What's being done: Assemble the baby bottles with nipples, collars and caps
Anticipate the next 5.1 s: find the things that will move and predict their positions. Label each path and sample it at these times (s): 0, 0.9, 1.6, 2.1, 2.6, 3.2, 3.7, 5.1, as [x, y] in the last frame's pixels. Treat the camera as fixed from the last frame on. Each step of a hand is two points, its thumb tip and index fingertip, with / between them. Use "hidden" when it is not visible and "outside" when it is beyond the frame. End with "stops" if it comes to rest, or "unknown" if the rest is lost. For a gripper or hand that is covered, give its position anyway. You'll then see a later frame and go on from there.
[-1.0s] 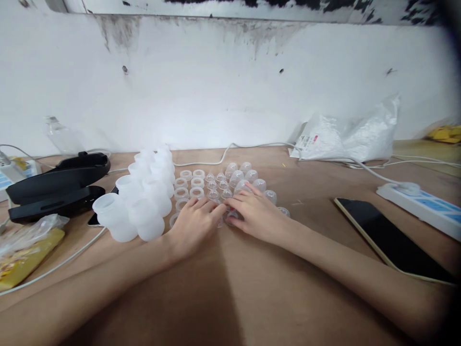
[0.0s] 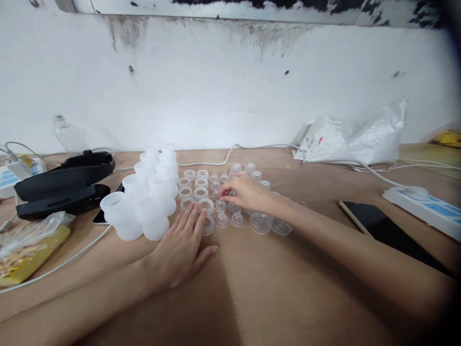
left hand: [217, 247]/[205, 212] [215, 247]/[206, 210] [215, 248]/[206, 212] [214, 246]/[216, 214] [213, 245]/[215, 213] [214, 244]/[215, 212] [210, 248]/[220, 218] [202, 270]/[216, 237]
right hand: [223, 197]/[219, 200] [209, 172]/[207, 173] [196, 170]/[185, 174] [228, 160]/[221, 157] [253, 217]/[246, 195] [250, 214]/[243, 192] [252, 246]/[235, 213] [204, 212]/[194, 207]

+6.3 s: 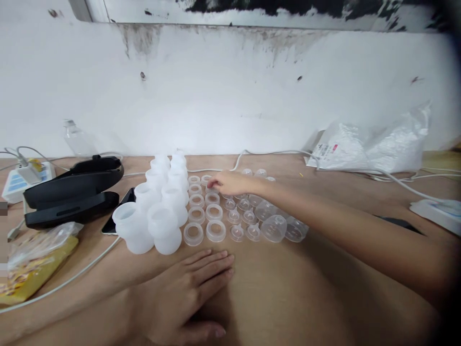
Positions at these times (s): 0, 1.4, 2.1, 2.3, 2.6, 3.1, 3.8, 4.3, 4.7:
translucent screw collar ring: [215, 231] [215, 231] [215, 231] [215, 231] [215, 231] [222, 246] [221, 260] [229, 248] [224, 237]
clear silicone nipple: [253, 232] [253, 232] [253, 232] [253, 232] [253, 232] [253, 232] [251, 272] [261, 239] [256, 227]
left hand: [221, 336]/[241, 272] [217, 326]/[234, 260] [213, 325]/[233, 259] [219, 318]/[235, 260] [222, 277]/[236, 260] [219, 277]/[240, 260] [220, 271]/[234, 250] [243, 263]/[231, 244] [236, 251]/[226, 234]
right hand: [217, 186]/[208, 189] [279, 323]/[245, 267] unknown

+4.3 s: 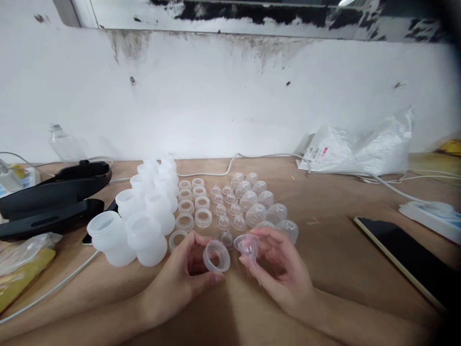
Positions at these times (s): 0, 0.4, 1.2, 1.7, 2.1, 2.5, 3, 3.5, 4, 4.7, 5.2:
translucent screw collar ring: [217, 257] [213, 245] [216, 251] [223, 263] [224, 277] [220, 269] [221, 261] [221, 269] [224, 263] [221, 267] [219, 266]
clear silicone nipple: [247, 247] [243, 235] [225, 245] [222, 262] [224, 275] [221, 270] [221, 263] [221, 266] [224, 263] [221, 268] [219, 267]
left hand: [226, 275]/[215, 254] [220, 262]/[210, 243] [225, 269]/[215, 249] [225, 279]/[217, 259] [224, 271]/[221, 270] [223, 262]/[220, 268] [227, 274]/[217, 264] [222, 276]/[216, 268] [222, 257]/[219, 259] [220, 261]/[215, 267] [218, 261]/[213, 269]
right hand: [246, 257]/[248, 234] [244, 242]/[237, 228] [234, 264]/[218, 254] [240, 261]/[231, 238] [225, 266]/[221, 267] [224, 266]/[220, 264] [226, 273]/[220, 258] [232, 280]/[218, 262] [226, 259]/[221, 250] [221, 260]/[218, 265] [219, 261]/[211, 263]

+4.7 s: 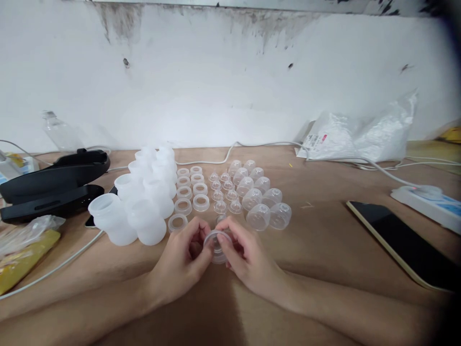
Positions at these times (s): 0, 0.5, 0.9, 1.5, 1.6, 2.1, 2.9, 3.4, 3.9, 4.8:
translucent screw collar ring: [218, 245] [216, 245] [216, 239] [214, 237] [216, 236] [214, 254] [239, 232] [247, 231] [248, 220] [240, 239]
clear silicone nipple: [218, 245] [216, 244] [216, 239] [214, 237] [216, 235] [219, 245] [245, 229] [251, 228] [249, 219] [251, 236]
frosted white baby bottle body: [148, 221] [148, 221] [148, 221] [148, 221] [148, 221] [148, 221] [175, 247] [201, 238] [202, 239] [199, 255]
left hand: [216, 238]/[212, 244] [214, 238]/[210, 245] [218, 244]/[212, 235] [215, 236]/[210, 231] [212, 235]/[208, 234] [208, 248]/[214, 249] [182, 261]/[177, 217] [209, 260]/[203, 216] [207, 254]/[204, 235] [205, 240]/[206, 250]
right hand: [217, 237]/[215, 242] [215, 238]/[208, 240] [215, 248]/[211, 235] [216, 239]/[211, 229] [220, 235]/[214, 222] [216, 272]/[206, 228] [241, 243]/[233, 214] [257, 239]/[241, 213] [259, 226]/[243, 216] [240, 255]/[233, 224]

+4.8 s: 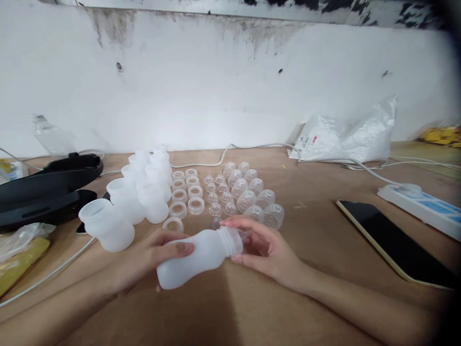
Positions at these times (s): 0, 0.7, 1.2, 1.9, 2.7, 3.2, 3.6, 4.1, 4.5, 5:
translucent screw collar ring: [233, 241] [233, 248] [238, 239] [240, 236] [240, 237] [239, 240] [241, 251] [211, 194] [207, 190] [210, 210]
clear silicone nipple: [244, 237] [245, 244] [251, 237] [254, 235] [254, 236] [253, 237] [259, 250] [221, 184] [218, 179] [220, 201]
frosted white baby bottle body: [193, 259] [198, 260] [201, 245] [203, 240] [205, 240] [203, 244] [205, 254] [185, 220] [181, 217] [181, 234]
clear dome bottle cap: [273, 216] [273, 216] [273, 216] [273, 216] [273, 216] [273, 216] [273, 216] [273, 216] [287, 172] [247, 196]
left hand: [198, 243]/[200, 253] [200, 276]/[211, 239] [191, 251]/[193, 221] [184, 248]/[191, 222] [187, 261]/[193, 225] [187, 263]/[197, 230] [187, 276]/[205, 243] [168, 211]/[186, 211] [167, 218]/[187, 209] [160, 225]/[186, 224]
right hand: [233, 257]/[226, 226] [233, 266]/[223, 233] [235, 254]/[227, 225] [237, 250]/[229, 221] [236, 256]/[229, 222] [236, 257]/[229, 226] [237, 270]/[230, 236] [277, 218]/[269, 205] [299, 179]/[288, 168] [259, 201]/[250, 187]

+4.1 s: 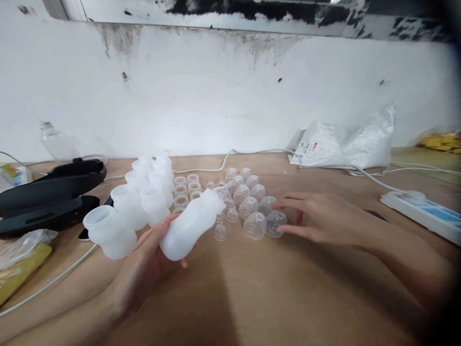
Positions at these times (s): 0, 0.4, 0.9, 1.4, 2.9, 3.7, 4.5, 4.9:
translucent screw collar ring: [214, 202] [211, 198] [212, 217] [226, 238] [307, 139] [274, 152] [273, 155] [272, 158]
clear silicone nipple: [224, 191] [221, 187] [223, 208] [241, 234] [317, 135] hidden hidden [276, 150]
frosted white baby bottle body: [188, 228] [184, 225] [184, 242] [190, 255] [281, 149] [268, 168] [266, 170] [266, 170]
clear dome bottle cap: [277, 224] [289, 181] [250, 204] [243, 234] [321, 133] [278, 142] [277, 146] [276, 149]
left hand: [172, 219]/[189, 218] [171, 226]/[190, 217] [163, 233]/[188, 231] [173, 245]/[191, 238] [172, 261]/[196, 244] [182, 266]/[199, 249] [191, 325]/[210, 262] [193, 337]/[211, 261]
right hand: [280, 226]/[272, 212] [302, 188]/[291, 176] [263, 209]/[253, 195] [250, 244]/[241, 218] [297, 141]/[316, 119] [269, 157]/[278, 132] [262, 167]/[268, 134] [230, 319]/[205, 265]

